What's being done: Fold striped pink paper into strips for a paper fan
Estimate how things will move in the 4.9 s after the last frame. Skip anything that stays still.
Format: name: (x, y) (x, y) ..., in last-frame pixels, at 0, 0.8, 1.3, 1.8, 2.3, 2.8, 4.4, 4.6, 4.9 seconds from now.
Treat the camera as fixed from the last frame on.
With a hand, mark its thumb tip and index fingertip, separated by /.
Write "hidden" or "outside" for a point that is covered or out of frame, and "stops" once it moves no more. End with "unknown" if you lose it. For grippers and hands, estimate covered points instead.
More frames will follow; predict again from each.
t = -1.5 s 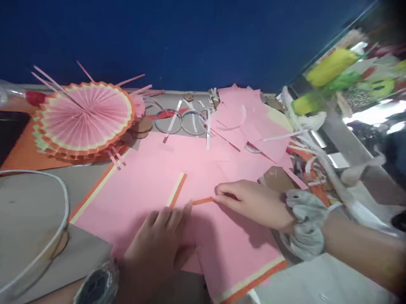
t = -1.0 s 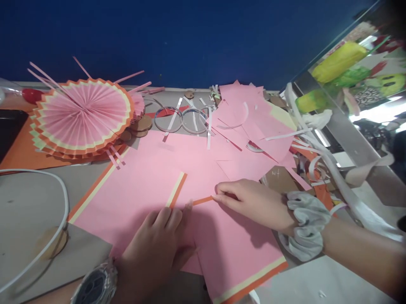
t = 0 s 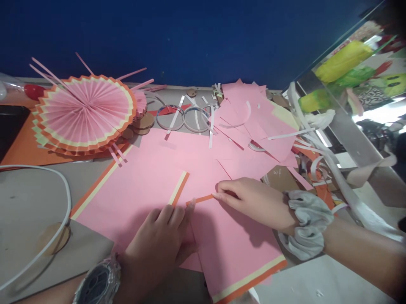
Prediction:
narrow orange paper strip: (204, 198) (204, 198) (204, 198) (204, 198) (203, 198) (203, 198) (190, 198) stops
left hand: (191, 238)/(192, 205) (190, 236)/(193, 203) (190, 235)/(192, 204) (190, 237)/(192, 205) (189, 236)/(193, 205) (190, 236)/(192, 204) (196, 246)/(188, 198) stops
right hand: (217, 192)/(232, 202) (218, 191)/(227, 203) (219, 193)/(233, 204) (219, 191)/(233, 203) (218, 192)/(232, 203) (218, 192)/(232, 203) (192, 186)/(209, 197) (193, 185)/(211, 200) (201, 181)/(211, 205)

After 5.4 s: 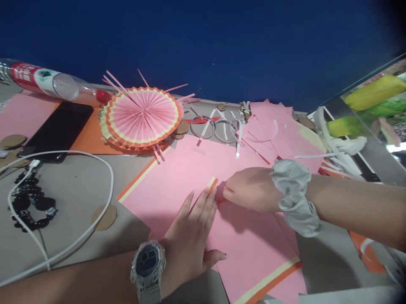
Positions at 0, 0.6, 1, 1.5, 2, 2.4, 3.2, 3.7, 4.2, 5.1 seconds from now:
narrow orange paper strip: (221, 201) (226, 199) (222, 200) (226, 199) (227, 198) (225, 199) (226, 198) (228, 196) (229, 197) (232, 195)
left hand: (225, 249)/(216, 199) (226, 249)/(217, 199) (227, 246)/(214, 199) (231, 250)/(224, 200) (230, 251)/(225, 201) (229, 253)/(231, 208) (227, 252)/(232, 217) (227, 253)/(232, 217) (229, 253)/(230, 215) (231, 257)/(229, 217)
right hand: (217, 185)/(243, 197) (237, 187)/(260, 201) (238, 194)/(246, 207) (236, 196)/(247, 205) (235, 194)/(245, 203) (236, 192)/(245, 203) (235, 193)/(244, 201) (237, 191)/(239, 200) (241, 190)/(246, 197) (247, 190)/(253, 198)

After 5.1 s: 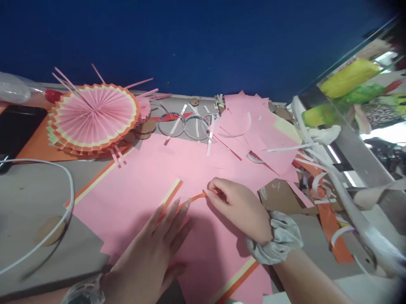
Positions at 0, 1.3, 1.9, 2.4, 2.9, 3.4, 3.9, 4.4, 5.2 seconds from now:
narrow orange paper strip: (197, 197) (203, 195) (202, 196) (201, 195) (203, 195) (204, 193) (198, 194) (199, 194) (203, 191)
left hand: (192, 263)/(193, 220) (203, 260)/(198, 199) (204, 255)/(199, 198) (203, 257)/(198, 198) (204, 242)/(205, 194) (204, 241)/(205, 194) (198, 249)/(194, 198) (200, 245)/(201, 196) (201, 247)/(202, 193)
right hand: (211, 190)/(217, 199) (214, 191)/(219, 199) (212, 191)/(213, 198) (211, 191)/(212, 198) (213, 192)/(214, 197) (220, 187)/(221, 194) (211, 185)/(211, 192) (209, 188)/(211, 192) (209, 189)/(211, 193)

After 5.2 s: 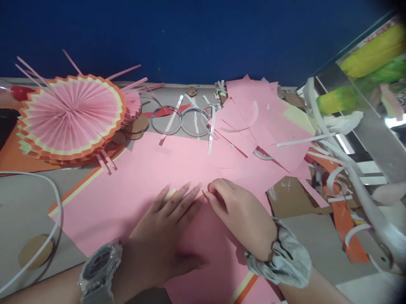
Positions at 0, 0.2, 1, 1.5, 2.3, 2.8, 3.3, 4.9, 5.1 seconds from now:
narrow orange paper strip: (204, 196) (204, 196) (205, 194) (206, 192) (204, 194) (198, 190) (201, 192) (187, 193) (180, 199)
pink sheet with yellow and orange edge stripe: (218, 252) (218, 252) (218, 252) (218, 252) (217, 254) (213, 254) (217, 243) (219, 239) (215, 243)
left hand: (205, 260)/(203, 199) (206, 260)/(202, 196) (205, 255)/(203, 198) (205, 257)/(203, 199) (209, 263)/(203, 197) (197, 240)/(204, 219) (182, 214)/(182, 195) (206, 273)/(210, 225) (204, 265)/(210, 225)
right hand: (211, 193)/(213, 197) (211, 193)/(215, 197) (211, 196)/(213, 194) (209, 196)/(217, 196) (212, 183)/(219, 187) (212, 193)/(218, 193) (239, 179)/(257, 193) unknown

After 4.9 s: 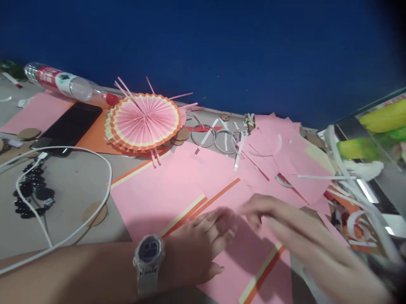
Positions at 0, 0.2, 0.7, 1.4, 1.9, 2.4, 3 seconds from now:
left hand: (227, 271)/(234, 230) (223, 266)/(232, 230) (224, 257)/(229, 239) (227, 276)/(234, 237) (225, 273)/(236, 235) (226, 282)/(238, 239) (220, 288)/(240, 247)

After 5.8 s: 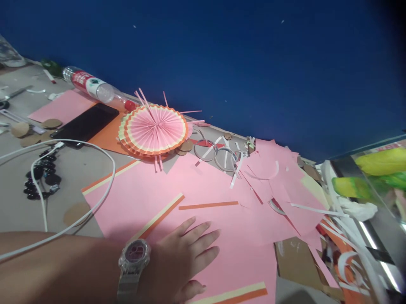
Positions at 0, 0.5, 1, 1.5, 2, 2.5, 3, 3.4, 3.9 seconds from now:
curled white backing strip: (273, 177) (273, 177) (257, 173) (241, 170) (224, 166) (294, 181) stops
straight white backing strip: (237, 171) (237, 171) (237, 171) (237, 171) (237, 171) (237, 171) (244, 173) (256, 166) (256, 166)
left hand: (210, 289)/(221, 250) (208, 288)/(221, 249) (211, 253)/(216, 246) (208, 252)/(216, 246) (210, 247)/(216, 245) (212, 270)/(217, 247) (206, 252)/(217, 247) (207, 251)/(217, 247) (211, 273)/(219, 247)

